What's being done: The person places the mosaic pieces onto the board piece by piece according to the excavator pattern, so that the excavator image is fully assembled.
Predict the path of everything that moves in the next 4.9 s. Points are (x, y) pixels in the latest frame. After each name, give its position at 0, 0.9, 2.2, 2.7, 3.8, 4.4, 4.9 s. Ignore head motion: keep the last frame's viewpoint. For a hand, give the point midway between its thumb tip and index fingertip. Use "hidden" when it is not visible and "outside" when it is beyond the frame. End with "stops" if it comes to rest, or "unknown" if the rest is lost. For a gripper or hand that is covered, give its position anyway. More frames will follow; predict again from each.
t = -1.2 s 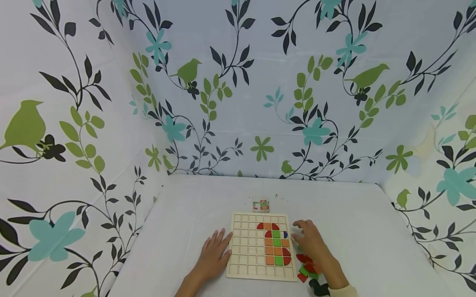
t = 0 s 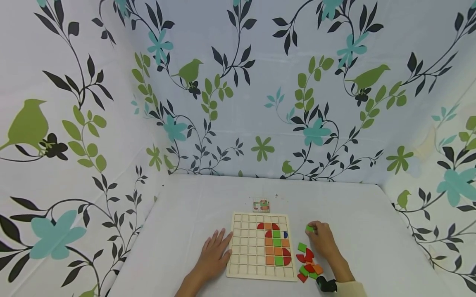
green square tile: (309, 229) (270, 231) (261, 232) stops
green square tile: (302, 247) (302, 247) (302, 247) (302, 247) (302, 247) (299, 240) (296, 234)
right hand: (303, 229) (264, 230) (254, 234) (273, 239) (302, 246) (294, 238) (291, 232)

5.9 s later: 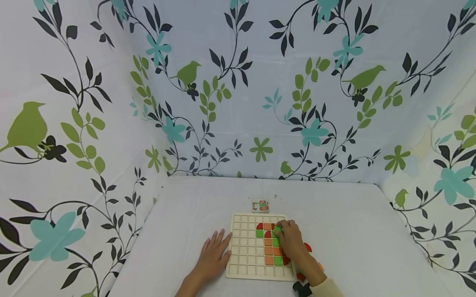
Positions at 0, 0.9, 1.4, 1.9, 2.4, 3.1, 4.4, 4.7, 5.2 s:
green square tile: (277, 230) (258, 243) stops
red quarter-circle tile: (308, 247) (308, 247) (308, 247) (308, 247) (308, 247) (310, 244) (296, 238) (297, 240) (277, 242)
right hand: (272, 228) (252, 244) (253, 243) (254, 242) (266, 239) (301, 243) (291, 238) (291, 240) (271, 242)

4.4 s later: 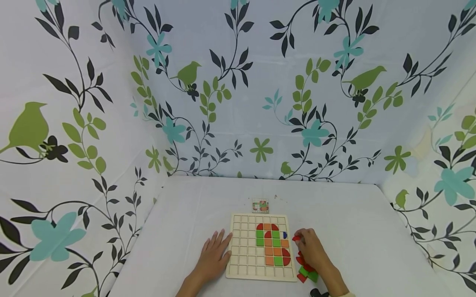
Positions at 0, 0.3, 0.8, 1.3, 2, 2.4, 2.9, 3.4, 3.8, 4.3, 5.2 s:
red quarter-circle tile: (297, 238) (297, 240) (277, 242) (261, 250) stops
right hand: (291, 238) (292, 240) (271, 242) (255, 253) (256, 252) (270, 251) (306, 263) (304, 256) (298, 252) (295, 252) (295, 246)

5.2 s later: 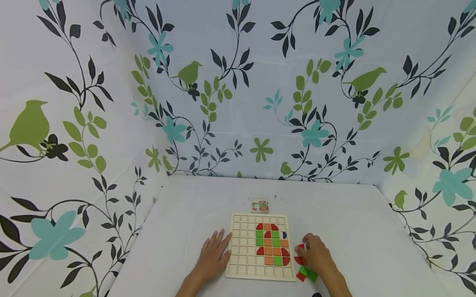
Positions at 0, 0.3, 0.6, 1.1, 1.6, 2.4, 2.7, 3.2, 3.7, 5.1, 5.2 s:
red quarter-circle tile: (300, 247) (300, 246) (302, 243) (298, 249) (300, 245) (284, 247) (262, 255) (259, 258) stops
right hand: (294, 246) (295, 246) (296, 244) (293, 248) (294, 246) (277, 248) (256, 256) (254, 261) (254, 261) (289, 260) (295, 261)

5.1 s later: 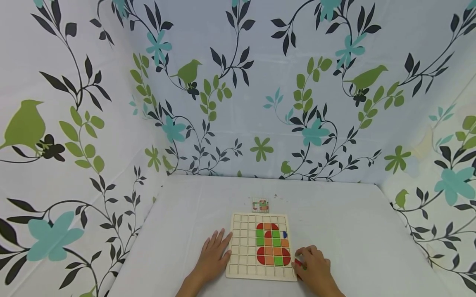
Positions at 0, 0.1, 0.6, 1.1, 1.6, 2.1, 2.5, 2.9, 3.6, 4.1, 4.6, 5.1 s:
orange square tile: hidden hidden (311, 262) (311, 255) (312, 251) (308, 243) (299, 232) (290, 227) (252, 232) stops
right hand: (289, 260) (296, 261) (303, 260) (303, 253) (305, 249) (303, 241) (295, 230) (285, 225) (247, 236) (246, 236) (246, 235) (256, 239)

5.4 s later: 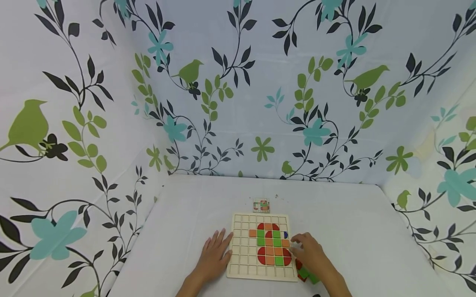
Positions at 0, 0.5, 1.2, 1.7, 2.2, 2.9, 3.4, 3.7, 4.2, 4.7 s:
green square tile: (314, 279) (314, 279) (314, 279) (315, 271) (309, 252) (299, 231) (282, 221) (262, 222) (246, 231) (245, 233)
red quarter-circle tile: (321, 266) (323, 263) hidden hidden hidden hidden (323, 257) stops
right hand: (285, 245) (312, 263) (311, 265) (308, 270) (301, 251) (294, 231) (276, 220) (255, 222) (241, 230) (242, 234)

